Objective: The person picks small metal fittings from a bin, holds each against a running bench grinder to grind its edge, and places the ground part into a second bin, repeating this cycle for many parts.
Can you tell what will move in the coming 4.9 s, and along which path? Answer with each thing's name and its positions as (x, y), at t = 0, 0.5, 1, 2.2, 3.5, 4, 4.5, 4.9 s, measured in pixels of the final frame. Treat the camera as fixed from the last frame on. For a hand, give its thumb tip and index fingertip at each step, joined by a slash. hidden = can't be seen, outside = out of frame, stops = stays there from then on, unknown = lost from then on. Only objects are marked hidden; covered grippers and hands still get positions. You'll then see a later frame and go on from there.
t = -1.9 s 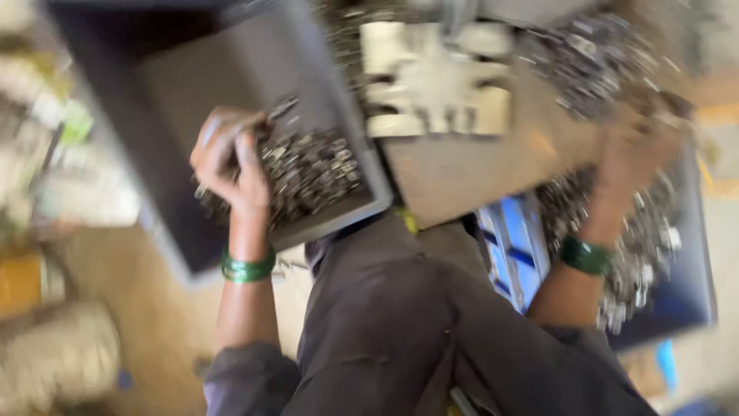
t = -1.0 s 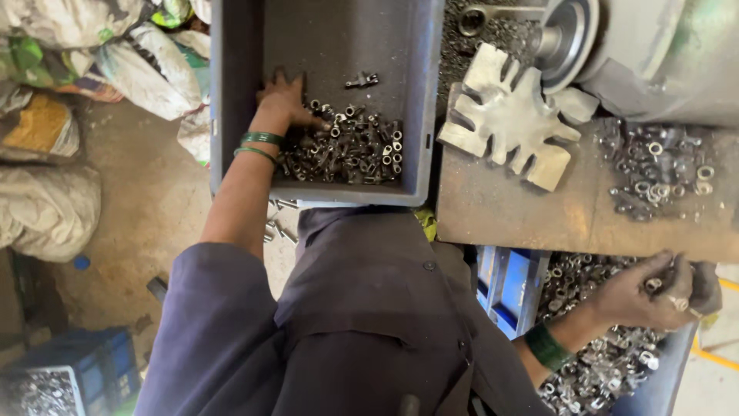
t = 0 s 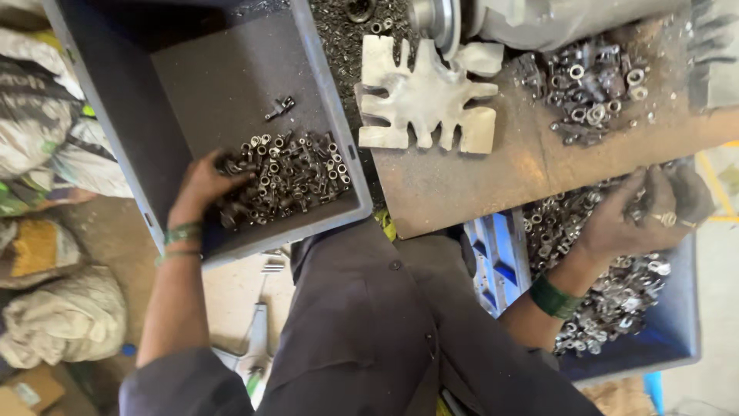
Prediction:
small bunch of metal fittings: (644, 208) (606, 211) (614, 238) (577, 263) (596, 145) hidden hidden hidden
handful of metal fittings: (229, 169) (220, 169) (185, 156) (581, 97) hidden hidden hidden hidden
handful of metal fittings: hidden hidden hidden hidden (270, 150) (293, 124) (283, 114) (286, 103)
left hand: (256, 178)/(237, 150) (239, 178)/(221, 147) (172, 135)/(162, 125) (571, 120)/(597, 95) (282, 150)/(276, 131) (313, 138)/(299, 99) (299, 124)/(288, 96) (298, 115)/(289, 90)
right hand: (639, 173)/(650, 170) (603, 180)/(614, 178) (608, 218)/(618, 219) (576, 239)/(587, 238) (565, 153)/(595, 118) (513, 162)/(505, 102) (545, 107)/(566, 92) (639, 68)/(662, 51)

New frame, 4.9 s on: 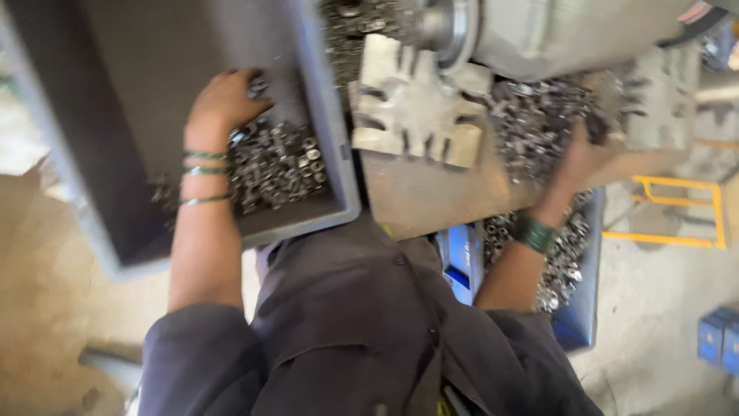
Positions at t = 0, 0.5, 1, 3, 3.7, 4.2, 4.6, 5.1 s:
handful of metal fittings: (256, 88) (253, 110) (243, 128) hidden hidden hidden hidden hidden
handful of metal fittings: hidden hidden hidden hidden (268, 143) (275, 150) (250, 139) (306, 171)
left hand: (270, 104)/(260, 74) (288, 145)/(267, 79) (276, 157)/(259, 95) unknown
right hand: (577, 113)/(594, 102) (591, 169)/(611, 154) (567, 197)/(579, 193) (542, 158)/(565, 138) (543, 154)/(593, 138) (508, 194)/(529, 187) (499, 185)/(527, 175) (503, 171)/(525, 156)

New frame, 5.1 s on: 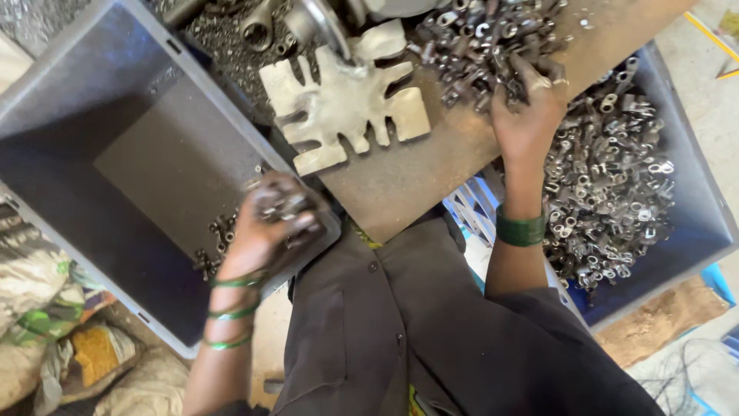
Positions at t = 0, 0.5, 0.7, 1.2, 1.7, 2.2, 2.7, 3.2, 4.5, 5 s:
handful of metal fittings: (283, 208) (457, 28) (479, 31) hidden hidden hidden hidden hidden hidden hidden
handful of metal fittings: hidden hidden hidden hidden hidden hidden (298, 176) (309, 181) (224, 197) (462, 47)
small metal fitting: hidden hidden hidden hidden (440, 155) (406, 99) (396, 73) (392, 84) (369, 109) hidden
left hand: (309, 214)/(294, 196) (481, 41)/(490, 10) (473, 116)/(501, 48) (474, 91)/(493, 31) (241, 178)/(233, 175) (296, 192)/(283, 180) (335, 205)/(287, 135) (323, 201)/(317, 162) (232, 205)/(213, 179) (488, 68)/(473, 25)
right hand: (503, 90)/(519, 61) (565, 162)/(567, 153) (552, 175)/(564, 168) (541, 170)/(536, 165) (418, 145)/(428, 126) (411, 93)/(424, 80) (432, 73)/(437, 62) (423, 87)/(433, 74) (385, 118)/(404, 106) (379, 113)/(392, 96)

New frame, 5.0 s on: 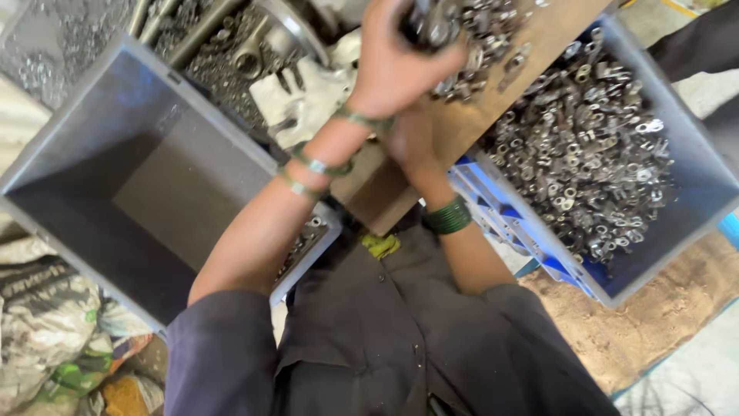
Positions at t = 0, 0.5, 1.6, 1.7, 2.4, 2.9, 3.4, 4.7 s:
small metal fitting: (514, 66) (514, 66) (527, 58) (548, 46) (469, 16) hidden hidden hidden
left hand: (459, 39)/(439, 2) (486, 1)/outside (277, 262)/(270, 247) (280, 261)/(273, 247) (274, 247)/(267, 239) (268, 246)/(255, 237) (230, 301)/(218, 285) (242, 316)/(233, 306)
right hand: (372, 111)/(382, 94) (344, 106)/(330, 93) (503, 67)/(528, 45) (523, 48)/(539, 30) (448, 20)/outside (459, 40)/outside (311, 213)/(290, 198) (281, 264)/(263, 268)

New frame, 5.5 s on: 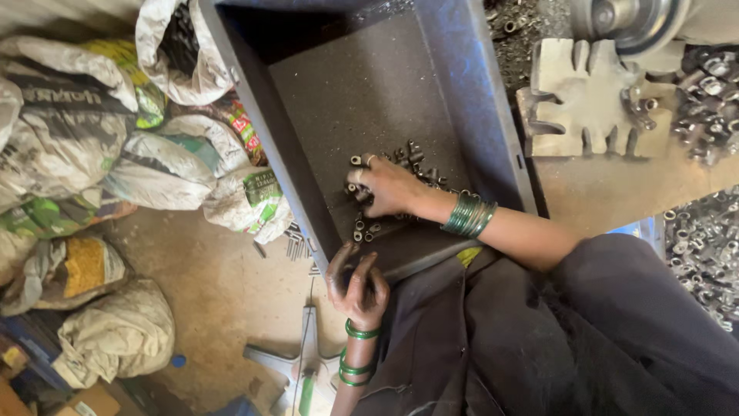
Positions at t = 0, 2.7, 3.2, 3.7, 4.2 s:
handful of metal fittings: hidden (421, 170) (421, 176) (410, 163) (652, 210)
left hand: (366, 264)/(372, 252) (430, 217)/(437, 153) (420, 202)/(436, 165) (423, 182)/(424, 160) (689, 239)/(713, 219)

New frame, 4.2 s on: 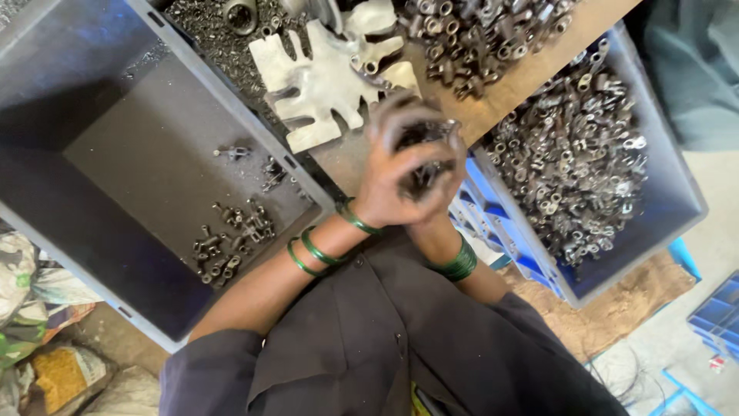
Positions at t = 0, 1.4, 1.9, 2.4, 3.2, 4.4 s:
handful of metal fittings: (268, 171) (268, 171) (269, 163) (257, 145) (137, 267) (133, 248)
small bunch of metal fittings: (225, 243) (225, 243) (225, 243) (225, 243) (256, 209) (216, 154)
left hand: (445, 175)/(447, 150) (318, 193)/(278, 140) (305, 176)/(288, 137) (293, 162)/(284, 120) (193, 236)/(181, 216) (163, 233)/(160, 224)

